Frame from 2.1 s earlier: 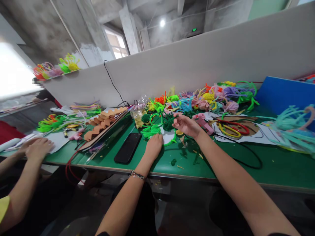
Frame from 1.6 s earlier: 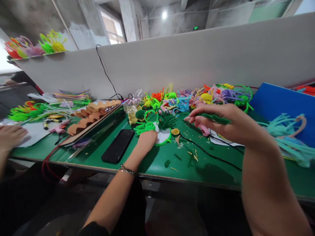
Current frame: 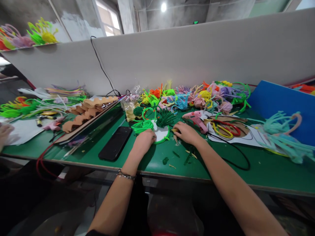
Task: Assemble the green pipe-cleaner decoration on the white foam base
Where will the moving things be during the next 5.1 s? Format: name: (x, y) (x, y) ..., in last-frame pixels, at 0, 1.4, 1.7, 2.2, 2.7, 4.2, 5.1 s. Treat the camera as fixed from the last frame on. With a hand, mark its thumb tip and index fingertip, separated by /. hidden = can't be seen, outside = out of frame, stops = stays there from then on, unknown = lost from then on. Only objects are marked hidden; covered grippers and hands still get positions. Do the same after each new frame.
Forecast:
small yellow cup-shaped piece: (175, 130) (175, 131) (175, 131) (175, 131) (175, 131) (170, 139) (170, 141)
left hand: (153, 139)/(154, 140) (150, 131)/(153, 133) (153, 137)/(154, 137) (151, 136)/(151, 138) (152, 135)/(151, 136) (169, 147)/(165, 149) (176, 147)/(174, 135)
right hand: (175, 132)/(174, 133) (175, 133)/(175, 135) (175, 133)/(174, 135) (174, 133)/(174, 135) (174, 133)/(173, 134) (171, 143)/(170, 140) (173, 140)/(174, 138)

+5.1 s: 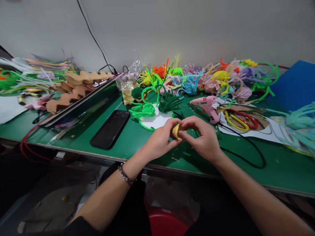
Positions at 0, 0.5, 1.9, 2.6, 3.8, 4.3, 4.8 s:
small yellow cup-shaped piece: (176, 132) (177, 134) (172, 127) (173, 124) (177, 128) (178, 130) (177, 124)
left hand: (182, 139)/(182, 125) (181, 139)/(181, 126) (175, 133)/(174, 121) (178, 133)/(178, 118) (184, 133)/(184, 117) (175, 120)/(185, 128) (180, 130)/(184, 114)
right hand: (180, 130)/(182, 129) (178, 131)/(181, 132) (172, 132)/(171, 132) (173, 130)/(172, 127) (180, 131)/(175, 128) (178, 136)/(174, 123) (181, 130)/(177, 125)

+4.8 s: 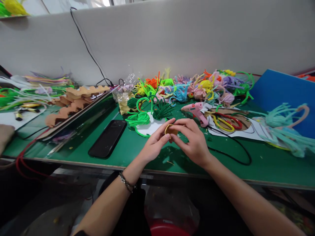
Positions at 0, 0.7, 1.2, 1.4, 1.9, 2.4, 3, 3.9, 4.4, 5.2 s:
small yellow cup-shaped piece: (168, 129) (172, 133) (171, 135) (170, 135) (167, 130) (167, 125) (163, 124) (154, 121) (154, 120) (159, 125)
scissors with red and yellow handles: (224, 121) (224, 121) (224, 121) (224, 121) (224, 121) (225, 119) (241, 106) (181, 146) (181, 144) (186, 152)
left hand: (170, 134)/(174, 120) (177, 139)/(177, 124) (178, 140)/(177, 131) (177, 139)/(176, 131) (172, 133)/(173, 125) (167, 127)/(166, 119) (157, 122)/(162, 121) (148, 116)/(156, 118) (152, 116)/(156, 118) (157, 126)/(163, 121)
right hand: (172, 135)/(168, 130) (177, 130)/(173, 131) (175, 132)/(171, 132) (175, 131)/(172, 132) (183, 130)/(179, 129) (222, 122)/(227, 121) (239, 111)/(238, 111) (186, 141)/(178, 144) (188, 135)/(174, 156) (182, 135)/(182, 166)

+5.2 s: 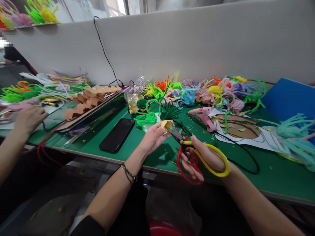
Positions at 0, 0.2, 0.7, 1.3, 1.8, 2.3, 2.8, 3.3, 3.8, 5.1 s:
small yellow cup-shaped piece: (167, 125) (168, 123) (169, 122) (168, 122) (164, 119) (168, 124) (168, 124) (168, 123) (166, 122) (161, 121)
scissors with red and yellow handles: (193, 151) (193, 149) (193, 148) (193, 146) (193, 148) (195, 149) (193, 147) (193, 145) (190, 145) (182, 144)
left hand: (166, 127)/(171, 123) (167, 125)/(170, 121) (165, 124)/(171, 119) (167, 128)/(171, 118) (163, 124)/(167, 114) (167, 131)/(171, 117) (167, 131)/(171, 116) (167, 130)/(172, 114) (165, 129)/(169, 114) (157, 119)/(165, 117)
right hand: (190, 136)/(188, 166) (187, 133)/(188, 161) (198, 127)/(189, 163) (190, 130)/(190, 162) (198, 132)/(190, 163) (193, 130)/(192, 163) (189, 131)/(192, 161) (189, 131)/(193, 159) (185, 130)/(189, 157) (171, 153)/(181, 146)

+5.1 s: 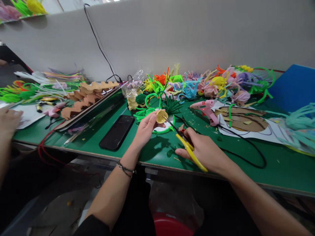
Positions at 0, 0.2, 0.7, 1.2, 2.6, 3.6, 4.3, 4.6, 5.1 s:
small yellow cup-shaped piece: (161, 117) (161, 118) (161, 121) (161, 123) (166, 126) (164, 125) (167, 127) (168, 127) (166, 125)
scissors with red and yellow handles: (185, 140) (183, 139) (185, 139) (185, 141) (188, 145) (185, 142) (187, 146) (189, 146) (190, 141)
left hand: (157, 114)/(166, 112) (156, 113)/(165, 114) (159, 115)/(164, 119) (159, 116)/(166, 122) (166, 119)/(174, 126) (161, 115)/(172, 124) (165, 118)/(174, 126) (166, 120)/(173, 126) (160, 116)/(172, 123)
right hand: (173, 149)/(184, 142) (173, 150)/(182, 137) (176, 145)/(187, 136) (179, 146)/(190, 135) (183, 146)/(194, 145) (176, 146)/(190, 137) (181, 145)/(190, 144) (178, 144)/(187, 147) (177, 143)/(190, 151)

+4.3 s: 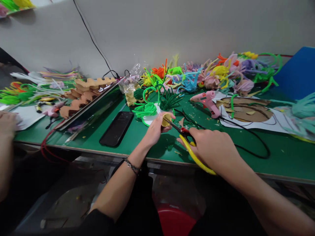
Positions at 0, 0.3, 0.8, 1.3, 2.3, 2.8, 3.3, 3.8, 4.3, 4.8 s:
small yellow cup-shaped piece: (166, 121) (167, 121) (164, 119) (164, 117) (165, 117) (161, 115) (166, 117) (186, 143) (225, 110) (224, 92)
scissors with red and yellow handles: (188, 140) (190, 139) (190, 135) (186, 136) (187, 135) (197, 129) (248, 112) stops
left hand: (163, 111)/(174, 120) (165, 113)/(173, 119) (158, 109)/(171, 117) (160, 109)/(172, 117) (159, 108)/(171, 117) (159, 106)/(166, 114) (172, 112)/(172, 114) (196, 147)/(190, 145) (179, 146)/(180, 146) (173, 139)/(173, 139)
right hand: (181, 138)/(191, 137) (178, 138)/(188, 140) (177, 137)/(191, 145) (175, 136)/(187, 131) (175, 140)/(187, 137) (188, 131)/(201, 131) (254, 115)/(251, 116) (187, 147)/(175, 138) (228, 111)/(222, 109) (208, 116)/(198, 113)

